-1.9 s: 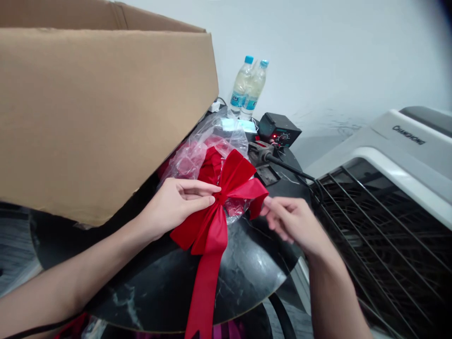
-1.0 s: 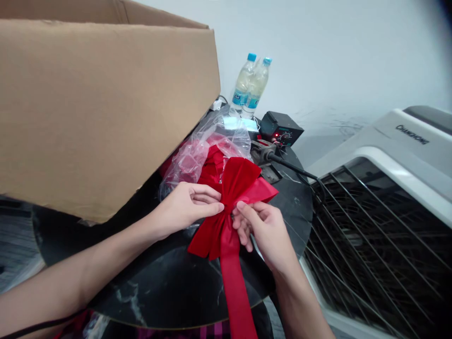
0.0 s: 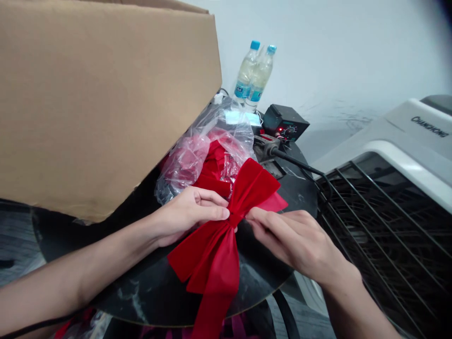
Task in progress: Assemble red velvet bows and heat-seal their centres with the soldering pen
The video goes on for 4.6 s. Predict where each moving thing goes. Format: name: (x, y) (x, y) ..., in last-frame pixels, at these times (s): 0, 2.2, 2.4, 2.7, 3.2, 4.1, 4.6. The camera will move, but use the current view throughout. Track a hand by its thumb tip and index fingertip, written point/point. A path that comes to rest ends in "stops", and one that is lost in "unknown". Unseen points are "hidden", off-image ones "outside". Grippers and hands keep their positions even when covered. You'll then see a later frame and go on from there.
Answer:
red velvet bow: hidden hidden hidden hidden outside (280, 219) (189, 200)
right hand: (254, 227)/(246, 221) (248, 233)/(249, 229) (254, 230)/(251, 230) unknown

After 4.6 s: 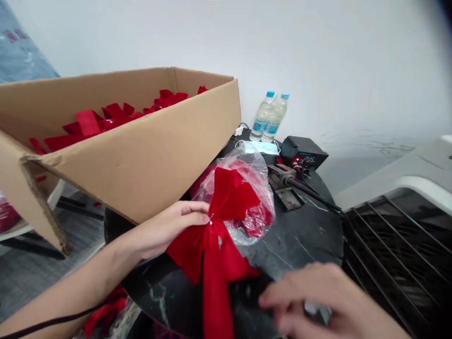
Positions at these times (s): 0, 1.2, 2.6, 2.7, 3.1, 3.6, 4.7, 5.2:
red velvet bow: (212, 222) (228, 256) (228, 256) (228, 256) (228, 256) (228, 256) (240, 291) (249, 262)
small red velvet strip: hidden (240, 205) (238, 217) (238, 218) (239, 219) (240, 234) (272, 318) (289, 279)
left hand: (216, 224)/(221, 222) (231, 205)/(232, 206) (238, 222)/(238, 207) (238, 226)/(238, 209) (236, 228)/(237, 212) (235, 240)/(239, 232) (248, 318)/(246, 284) (255, 249)/(255, 275)

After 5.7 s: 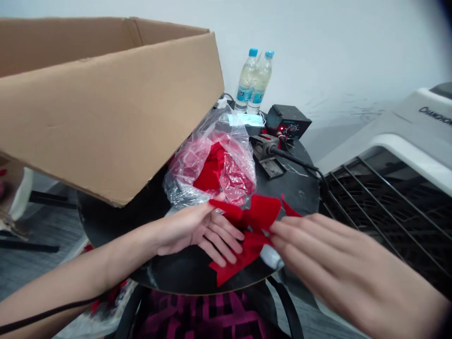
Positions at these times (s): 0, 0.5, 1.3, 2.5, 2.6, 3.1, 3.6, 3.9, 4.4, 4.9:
red velvet bow: (244, 224) (234, 212) (225, 217) (231, 199) (231, 198) (227, 197) (227, 196) (227, 196) (230, 201) (230, 210)
small red velvet strip: (288, 209) (256, 231) (247, 223) (231, 200) (230, 200) (228, 198) (228, 196) (228, 196) (231, 201) (230, 213)
left hand: (231, 199)/(240, 242) (236, 213)/(238, 214) (227, 209)/(234, 221) (233, 201)/(222, 200) (231, 196)/(221, 199) (225, 191)/(220, 193) (223, 189)/(216, 193) (225, 189)/(217, 193) (228, 203)/(223, 193) (227, 212)/(221, 204)
right hand: (286, 259)/(263, 253) (269, 247)/(266, 247) (254, 231)/(249, 227) (231, 209)/(232, 215) (230, 207)/(231, 211) (233, 204)/(234, 207) (233, 203)/(238, 213) (233, 204)/(237, 213) (236, 208)/(241, 213) (234, 219)/(242, 222)

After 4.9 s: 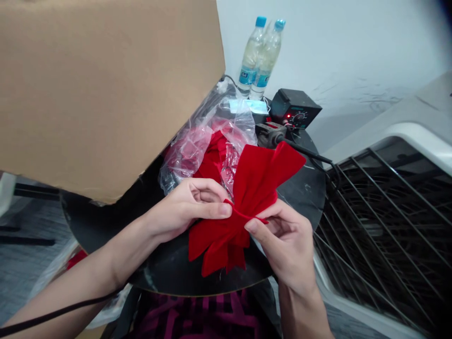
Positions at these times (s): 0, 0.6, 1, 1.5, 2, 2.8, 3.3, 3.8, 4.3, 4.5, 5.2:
red velvet bow: (238, 211) (239, 205) (240, 201) (242, 205) (269, 197) (232, 196) (235, 202) (236, 201) (235, 202) (236, 204) (237, 212)
small red velvet strip: (239, 214) (238, 208) (237, 205) (239, 201) (241, 196) (231, 199) (236, 203) (236, 201) (235, 202) (236, 204) (237, 220)
left hand: (236, 213)/(227, 203) (237, 205)/(236, 197) (236, 214)/(237, 193) (236, 200)/(241, 188) (231, 207)/(229, 198) (240, 212)/(220, 194) (238, 213)/(227, 200) (232, 204)/(221, 202) (231, 209)/(217, 203) (232, 213)/(215, 204) (233, 218)/(221, 205)
right hand: (243, 220)/(252, 224) (245, 217)/(250, 219) (244, 210)/(246, 208) (247, 218)/(243, 214) (256, 218)/(268, 222) (239, 202)/(242, 204) (239, 208)/(243, 206) (241, 211)/(244, 206) (239, 210)/(247, 210) (238, 215)/(249, 214) (241, 224)/(255, 225)

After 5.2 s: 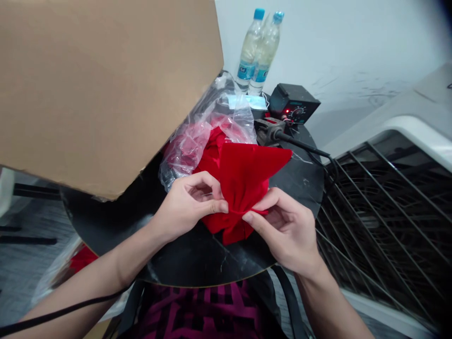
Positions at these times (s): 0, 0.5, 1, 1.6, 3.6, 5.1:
red velvet bow: (237, 205) (238, 196) (233, 215) (228, 195) (229, 205) (224, 216)
small red velvet strip: (237, 213) (237, 201) (238, 201) (240, 200) (236, 219) (227, 214)
left hand: (233, 210)/(221, 199) (233, 207)/(212, 179) (235, 200)/(229, 225) (231, 193)/(220, 197) (230, 201)/(224, 207) (235, 224)/(229, 226)
right hand: (241, 217)/(254, 217) (246, 205)/(249, 205) (263, 238)/(250, 245) (257, 261)/(249, 267) (285, 245)/(273, 231) (242, 223)/(230, 222)

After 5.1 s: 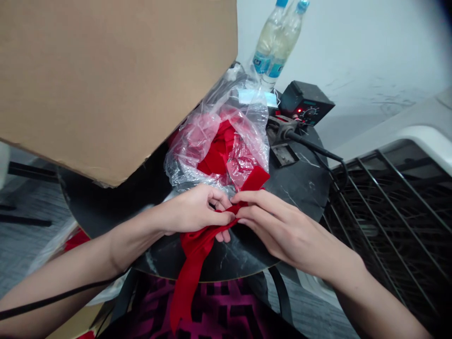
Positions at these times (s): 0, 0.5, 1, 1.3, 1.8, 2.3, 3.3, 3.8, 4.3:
red velvet bow: (230, 213) (229, 216) (236, 219) (237, 220) (242, 210) (240, 200) (240, 201) (240, 206) (238, 209)
small red velvet strip: (234, 211) (228, 215) (239, 218) (238, 218) (248, 212) (246, 203) hidden hidden hidden
left hand: (241, 222)/(234, 223) (233, 226)/(236, 228) (240, 222)/(238, 230) (243, 226)/(237, 234) (243, 216)/(243, 221) (242, 207)/(237, 207) (246, 201)/(237, 210) (235, 214)/(236, 215) (233, 215)/(230, 219)
right hand: (249, 222)/(236, 219) (240, 220)/(237, 223) (254, 220)/(240, 217) (247, 225)/(237, 220) (261, 217)/(255, 211) (254, 211)/(252, 209) (268, 217)/(271, 217) (271, 215)/(255, 206) (281, 216)/(277, 227)

